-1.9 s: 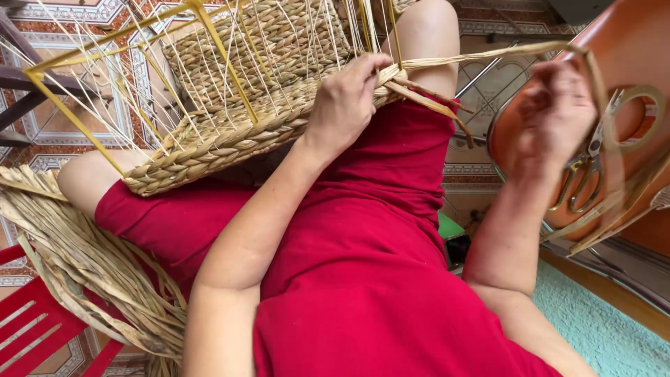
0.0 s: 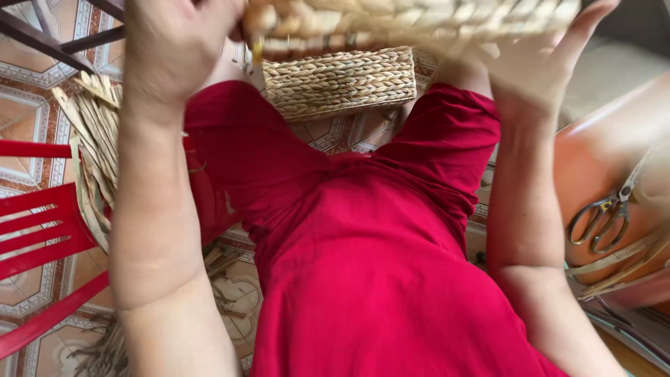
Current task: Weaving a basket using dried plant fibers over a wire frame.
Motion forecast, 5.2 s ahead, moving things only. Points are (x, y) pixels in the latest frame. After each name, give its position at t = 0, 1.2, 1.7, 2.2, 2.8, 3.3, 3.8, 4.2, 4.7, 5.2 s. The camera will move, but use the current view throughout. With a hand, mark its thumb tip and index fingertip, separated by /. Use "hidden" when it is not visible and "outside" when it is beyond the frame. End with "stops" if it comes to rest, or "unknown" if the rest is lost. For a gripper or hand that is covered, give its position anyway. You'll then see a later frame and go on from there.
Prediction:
partly woven wire-frame basket: (408, 19) (350, 65) (341, 66) (344, 70) (348, 66) (346, 67) (341, 72) (335, 73) stops
long dried fiber strand: hidden (377, 274) (379, 268) (377, 272) (437, 133) outside (503, 171) (456, 156) (436, 136) (387, 131)
left hand: outside (241, 126)/(248, 115) (259, 101)/(255, 104) (245, 100)/(248, 97) (263, 110)/(265, 104) (272, 103)/(273, 106) (268, 102)/(279, 106) (272, 95)/(267, 89) (286, 110)/(280, 106) (298, 104)/(307, 101)
right hand: (590, 15)/outside (261, 91)/(254, 71) (265, 132)/(259, 120) (298, 146)/(282, 125) (299, 84)/(286, 57) (298, 107)/(285, 111) (369, 119)/(381, 108) (298, 161)/(301, 130) (311, 128)/(299, 116) (313, 120)/(311, 95)

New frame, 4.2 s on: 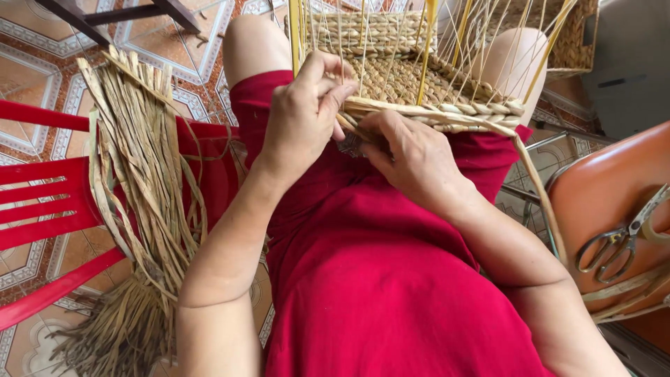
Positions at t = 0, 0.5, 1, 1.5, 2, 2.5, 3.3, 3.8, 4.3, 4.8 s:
long dried fiber strand: (529, 168) (502, 147) (454, 136) (410, 127) (429, 100) (439, 12) (436, 116) (456, 115) hidden hidden
left hand: (352, 84)/(346, 78) (354, 102)/(350, 97) (365, 97)/(373, 96) (332, 87)/(329, 75) (388, 101)/(378, 98) (363, 85)/(361, 89) (339, 81)/(335, 81) (391, 90)/(390, 92) (384, 102)/(378, 102) (390, 108)/(384, 99)
right hand: (360, 153)/(370, 123) (386, 122)/(379, 107) (388, 115)/(396, 89) (405, 124)/(411, 111) (415, 110)/(413, 99) (455, 58)/(441, 77) (446, 120)/(449, 112) (414, 133)/(431, 129) (451, 84)/(435, 72) (409, 98)/(409, 77)

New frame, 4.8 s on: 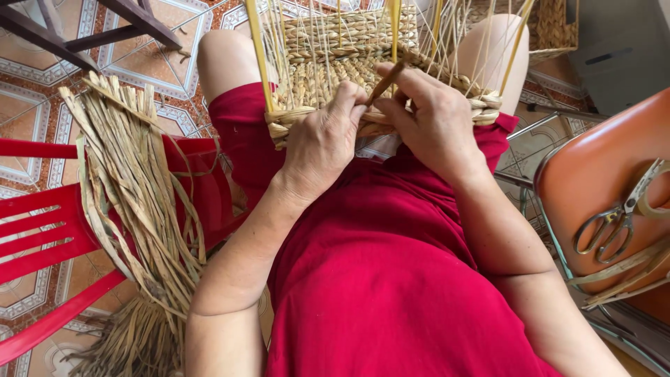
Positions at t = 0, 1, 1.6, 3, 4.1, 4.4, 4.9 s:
partly woven wire-frame basket: (379, 71) (372, 73) (365, 80) (388, 68) stops
long dried fiber strand: hidden (416, 136) (417, 143) (444, 139) (531, 105) (503, 113) (451, 127)
second long dried fiber strand: hidden hidden hidden hidden (393, 127) (442, 89) (529, 18)
left hand: (365, 105)/(359, 97) (354, 95)/(349, 60) (179, 159)/(175, 158) (367, 109)/(365, 88) (369, 95)/(357, 85) (397, 111)/(393, 97) (384, 103)/(376, 96)
right hand: (385, 94)/(383, 72) (411, 102)/(435, 97) (459, 121)/(462, 119) unknown

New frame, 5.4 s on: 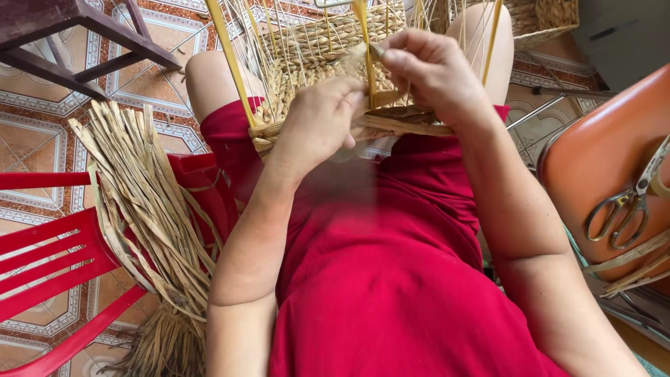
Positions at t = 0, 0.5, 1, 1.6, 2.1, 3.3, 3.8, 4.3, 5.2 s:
partly woven wire-frame basket: (364, 73) (357, 81) (356, 85) (360, 86) (353, 85) (357, 84) (362, 80) (360, 85) (358, 85)
long dried fiber strand: (419, 128) (419, 128) (419, 128) (422, 147) (424, 96) hidden hidden hidden hidden
second long dried fiber strand: (372, 52) (398, 66) (440, 74) (543, 118) hidden (451, 175) (411, 143) (525, 29) (506, 83)
left hand: (359, 95)/(366, 95) (227, 84)/(224, 74) (261, 124)/(261, 118) (367, 98)/(380, 92) (382, 110)/(380, 103) (397, 108)/(406, 94) (389, 85)/(389, 83) (394, 102)/(385, 100) (409, 102)/(418, 90)
right hand: (385, 58)/(376, 45) (447, 81)/(435, 80) (474, 115)/(472, 101) (404, 144)/(414, 114) (407, 107)/(420, 95) (446, 113)/(455, 85) (416, 158)/(426, 146) (427, 104)/(425, 93) (467, 103)/(475, 81)

